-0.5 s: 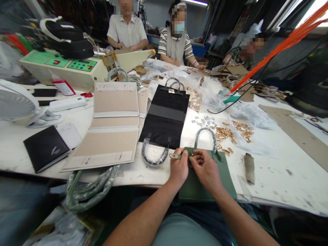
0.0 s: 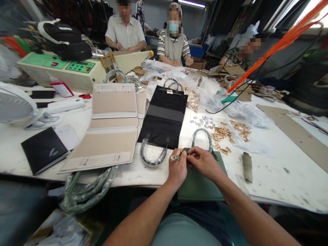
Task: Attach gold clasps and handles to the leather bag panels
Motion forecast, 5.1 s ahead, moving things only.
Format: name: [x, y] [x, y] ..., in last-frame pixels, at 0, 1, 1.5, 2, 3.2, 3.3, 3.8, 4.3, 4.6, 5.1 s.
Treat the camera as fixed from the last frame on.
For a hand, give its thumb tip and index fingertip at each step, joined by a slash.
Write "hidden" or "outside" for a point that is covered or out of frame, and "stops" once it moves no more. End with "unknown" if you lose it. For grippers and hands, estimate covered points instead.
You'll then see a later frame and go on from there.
green leather bag: [202, 178] [212, 176] [211, 175] [205, 174] [206, 178] [206, 179] [206, 182] [209, 182] [208, 181] [208, 171]
gold clasp: hidden hidden hidden [227, 147] [221, 157] [220, 157] [219, 159] [225, 158] [225, 161] hidden
left hand: [184, 152]/[187, 156] [193, 150]/[193, 138] [214, 154]/[220, 149] [215, 152]/[215, 153] [216, 161]/[207, 148] [216, 162]/[206, 149] [216, 159]/[211, 154] [220, 158]/[216, 154] [223, 159]/[220, 156] [200, 147]/[200, 133]
right hand: [187, 157]/[188, 156] [230, 148]/[226, 147] [226, 147]/[224, 141] [229, 148]/[230, 150] [224, 161]/[220, 159] [223, 161]/[219, 159] [222, 162]/[220, 161] [226, 161]/[225, 157] [232, 170]/[231, 167] [223, 157]/[215, 156]

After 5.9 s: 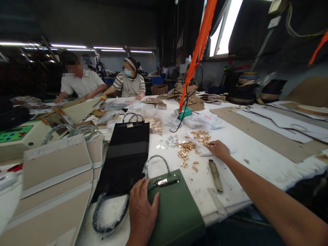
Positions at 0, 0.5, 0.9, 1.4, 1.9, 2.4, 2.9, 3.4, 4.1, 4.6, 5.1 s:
green leather bag: [172, 207] [173, 217] [168, 229] [169, 227] [175, 227] [175, 232] [175, 231] [179, 228] [179, 227] [180, 229] [172, 239]
gold clasp: [208, 145] [199, 157] [166, 198] [162, 203] [177, 189] [172, 201] [172, 196] [174, 196] [173, 197] [171, 201] [170, 204]
left hand: [154, 192]/[149, 180] [152, 191]/[152, 190] [146, 198]/[144, 197] [146, 195]/[140, 189] [154, 200]/[151, 193] [156, 205]/[154, 196] [155, 205]/[158, 200] [157, 203]/[154, 205] [157, 202]/[156, 206] [158, 204]/[157, 206] [146, 210]/[149, 204]
right hand: [208, 146]/[209, 146] [199, 163]/[200, 159] [172, 194]/[166, 194] [165, 209]/[159, 204] [176, 194]/[176, 191] [172, 206]/[169, 202] [175, 197]/[169, 195] [176, 199]/[171, 194] [175, 201]/[172, 200] [173, 204]/[173, 203] [169, 207]/[166, 195]

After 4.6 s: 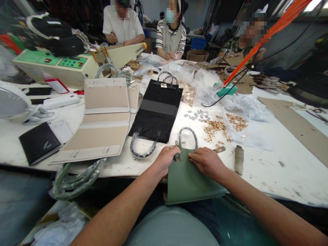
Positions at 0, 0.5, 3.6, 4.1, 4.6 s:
right hand: [192, 159]/[190, 159] [195, 158]/[194, 149] [205, 172]/[203, 170] [202, 171]/[201, 169] [201, 174]/[197, 173]

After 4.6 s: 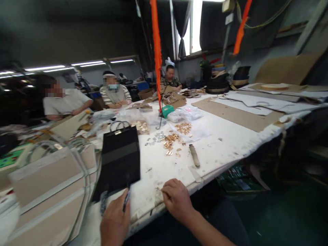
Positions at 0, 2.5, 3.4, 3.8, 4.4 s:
black leather bag: [119, 159] [145, 207] [150, 205] [152, 198] [145, 201]
gold clasp: hidden hidden hidden [174, 156] [142, 183]
left hand: [127, 202]/[127, 191] outside/[135, 231] [139, 190]/[135, 180] [141, 186]/[138, 180] [125, 186]/[127, 183]

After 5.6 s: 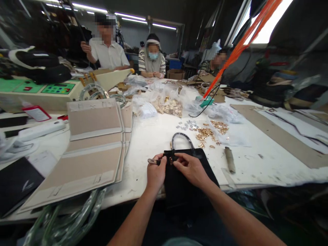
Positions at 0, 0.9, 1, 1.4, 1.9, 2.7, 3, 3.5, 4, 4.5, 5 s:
black leather bag: [189, 179] [194, 175] [195, 176] [196, 180] [194, 177] [193, 179] [194, 180] [194, 179] [197, 178] [196, 176] [195, 175]
gold clasp: hidden [214, 149] [213, 152] [210, 152] [206, 151] [207, 155] [207, 155] [203, 155] [210, 155] [208, 154] hidden
left hand: [165, 156]/[166, 154] [192, 159]/[192, 160] [192, 158]/[193, 159] [215, 152]/[213, 152] [198, 158]/[195, 150] [201, 159]/[196, 150] [201, 159]/[196, 150] [201, 158]/[198, 149] [204, 158]/[202, 150] [202, 157]/[202, 149] [179, 155]/[167, 142]
right hand: [178, 160]/[177, 156] [216, 151]/[214, 152] [214, 154]/[213, 155] [197, 164]/[195, 161] [206, 154]/[205, 153] [209, 156]/[207, 155] [208, 156]/[207, 156] [205, 156]/[203, 155] [211, 156]/[215, 152] [209, 155]/[210, 154] [211, 149]/[209, 148]

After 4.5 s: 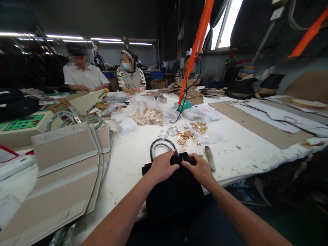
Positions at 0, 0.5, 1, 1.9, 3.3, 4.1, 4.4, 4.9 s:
gold clasp: hidden hidden [196, 142] [192, 151] [173, 161] [172, 167] [172, 166] [169, 167]
left hand: [178, 166]/[176, 158] [156, 168]/[144, 158] [154, 164]/[152, 163] [154, 168]/[155, 167] [155, 168]/[159, 169] [155, 168]/[156, 168] stops
right hand: [184, 162]/[186, 161] [185, 156]/[185, 154] [197, 143]/[199, 146] [192, 153]/[192, 152] [173, 163]/[171, 161] [173, 170]/[172, 170] [174, 166]/[173, 166] [171, 167]/[170, 168]

